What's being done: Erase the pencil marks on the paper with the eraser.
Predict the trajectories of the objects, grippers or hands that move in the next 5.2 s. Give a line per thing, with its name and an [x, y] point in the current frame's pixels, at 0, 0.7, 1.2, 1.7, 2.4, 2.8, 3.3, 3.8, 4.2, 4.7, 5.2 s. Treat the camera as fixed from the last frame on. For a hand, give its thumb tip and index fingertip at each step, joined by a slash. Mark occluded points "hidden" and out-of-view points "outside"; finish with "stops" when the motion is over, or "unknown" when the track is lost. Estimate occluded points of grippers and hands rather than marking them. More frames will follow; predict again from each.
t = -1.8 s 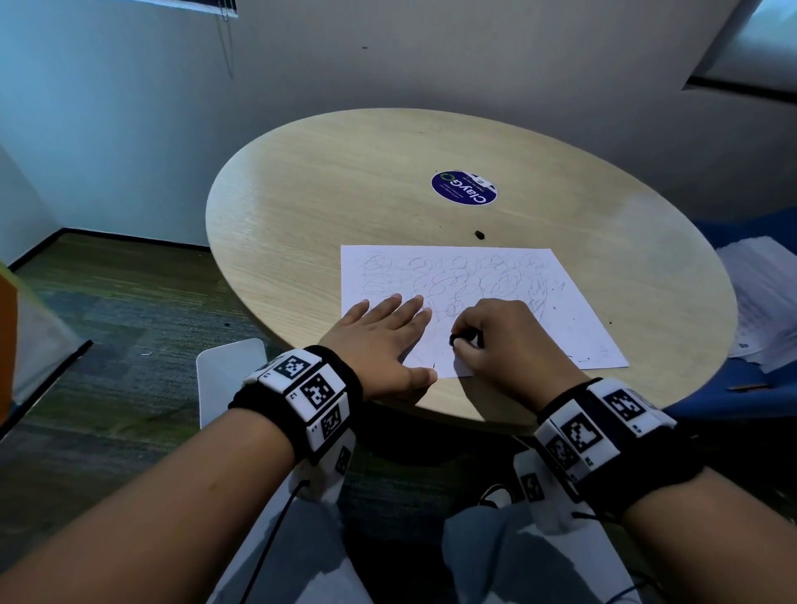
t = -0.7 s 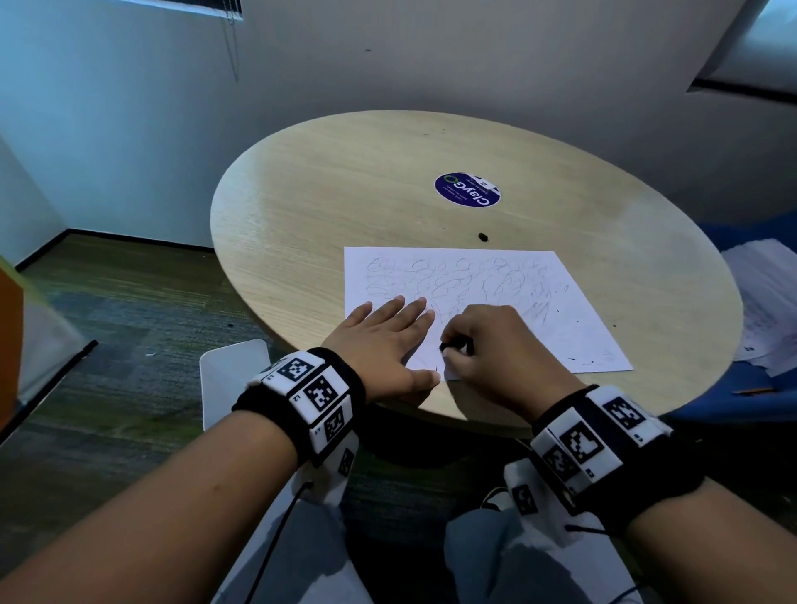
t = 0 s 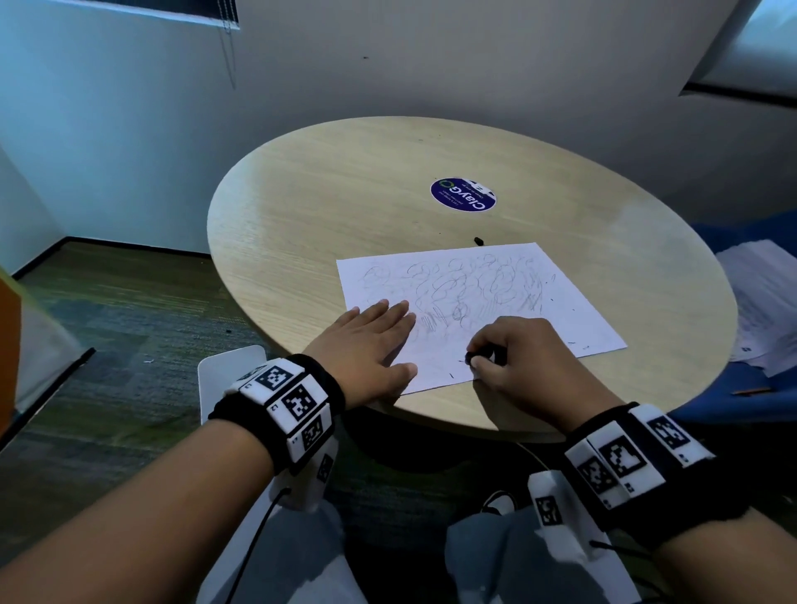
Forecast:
black eraser: [483, 356] [454, 374] [473, 356] [450, 372] [446, 374] [455, 363] [454, 358] [443, 367] [455, 358] [437, 366] [450, 366]
left hand: [418, 360]/[421, 304] [431, 379]/[437, 319] stops
right hand: [478, 358]/[468, 362] [447, 376]/[440, 379] [462, 360]/[456, 363] [444, 374]/[437, 376] [447, 370]/[440, 373] [450, 360]/[443, 362] [445, 360]/[440, 363] [442, 363]/[435, 367] [446, 358]/[438, 360] [430, 372]/[424, 373] [443, 364]/[435, 369]

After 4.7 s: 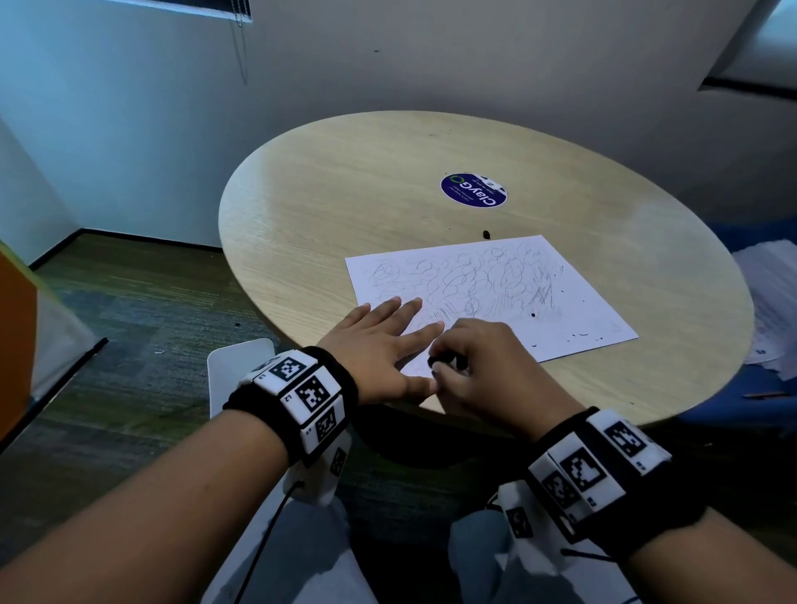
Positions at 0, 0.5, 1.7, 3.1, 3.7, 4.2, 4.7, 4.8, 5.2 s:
white paper with pencil scribbles: [479, 306] [480, 307] [494, 307] [492, 306] [502, 306] stops
black eraser: [446, 361] [459, 361] [461, 360] [463, 354] [438, 364] [457, 351] [458, 353] [440, 365] [446, 357]
left hand: [438, 379]/[446, 314] [439, 380]/[447, 315] [421, 377]/[422, 307] [417, 373]/[419, 305] [420, 374]/[418, 307] stops
right hand: [439, 367]/[432, 368] [452, 360]/[443, 364] [453, 361]/[445, 361] [456, 354]/[448, 357] [432, 365]/[425, 367] [447, 352]/[439, 355] [442, 359]/[434, 361] [434, 366]/[425, 367] [437, 359]/[430, 363]

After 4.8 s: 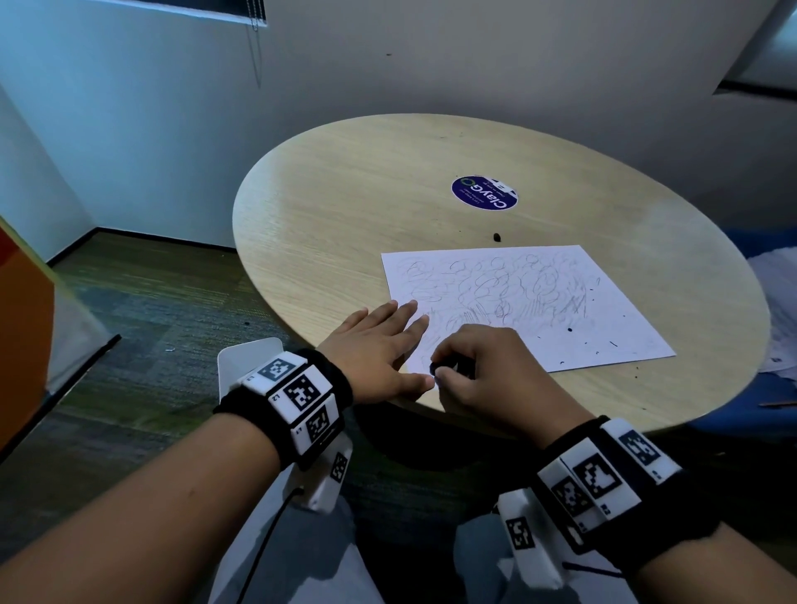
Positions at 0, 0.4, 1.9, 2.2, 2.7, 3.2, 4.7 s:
black eraser: [450, 366] [456, 359] [453, 355] [452, 354] [447, 358] [445, 356] [448, 341]
right hand: [443, 368]/[435, 368] [447, 360]/[440, 364] [442, 361]/[434, 362] [441, 358]/[433, 359] [442, 356]/[433, 358] [438, 357]/[429, 361] [438, 346]/[429, 350]

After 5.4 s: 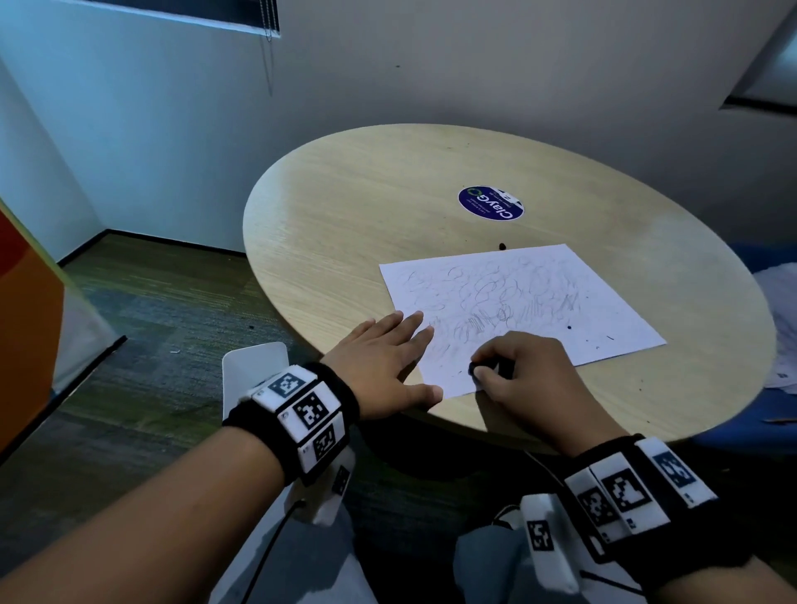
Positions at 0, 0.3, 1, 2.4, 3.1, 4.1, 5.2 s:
black eraser: [489, 369] [514, 385] [488, 389] [480, 393] [476, 391] [466, 385] [477, 373]
left hand: [442, 386]/[437, 319] [462, 387]/[442, 313] [478, 411]/[450, 323] stops
right hand: [481, 370]/[471, 372] [509, 389]/[499, 389] [483, 391]/[473, 390] [474, 396]/[463, 398] [474, 387]/[463, 389] [466, 381]/[455, 382] [469, 377]/[459, 377]

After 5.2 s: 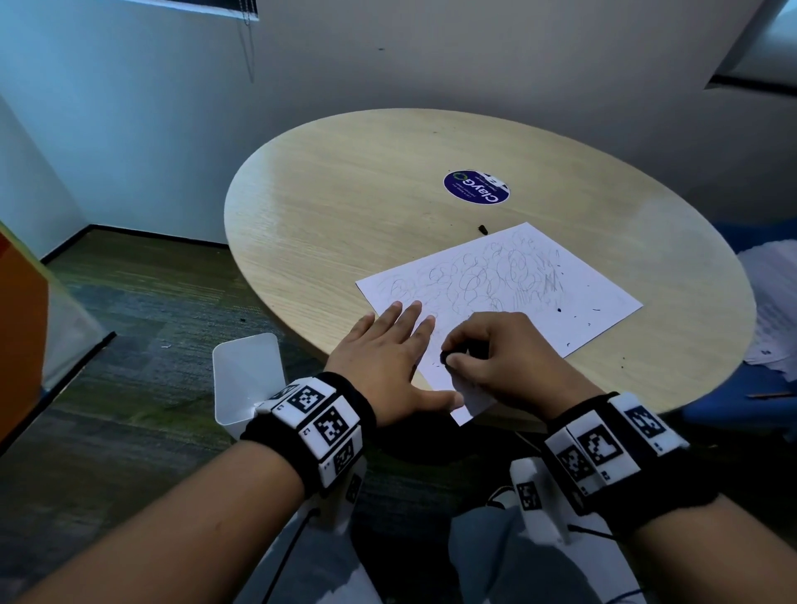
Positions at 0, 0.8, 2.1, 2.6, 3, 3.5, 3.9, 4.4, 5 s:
black eraser: [461, 354] [478, 370] [489, 350] [460, 372] [458, 363] [453, 339] [450, 336] [454, 360] [457, 333]
right hand: [453, 358]/[443, 358] [473, 378]/[464, 378] [478, 355]/[468, 357] [455, 376]/[445, 377] [454, 369]/[444, 372] [449, 345]/[436, 349] [445, 342]/[434, 346] [455, 367]/[441, 368] [451, 334]/[439, 338]

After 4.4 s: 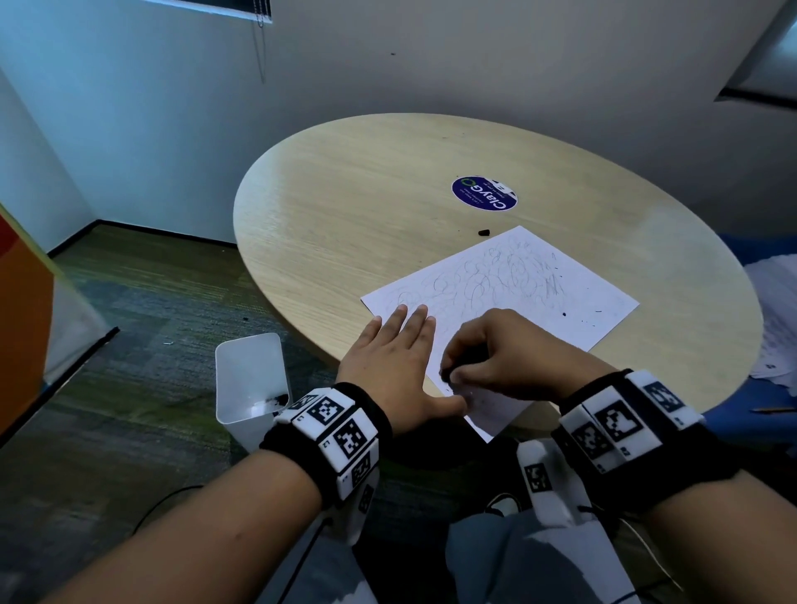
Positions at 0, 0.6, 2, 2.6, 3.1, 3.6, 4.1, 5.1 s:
black eraser: [461, 366] [464, 340] [467, 370] [474, 342] [486, 341] [473, 359] [491, 348] [508, 358]
right hand: [461, 373]/[447, 375] [458, 341]/[445, 344] [465, 378]/[453, 379] [468, 342]/[458, 347] [474, 350]/[464, 351] [469, 362]/[459, 364] [480, 353]/[470, 355] [502, 361]/[491, 359]

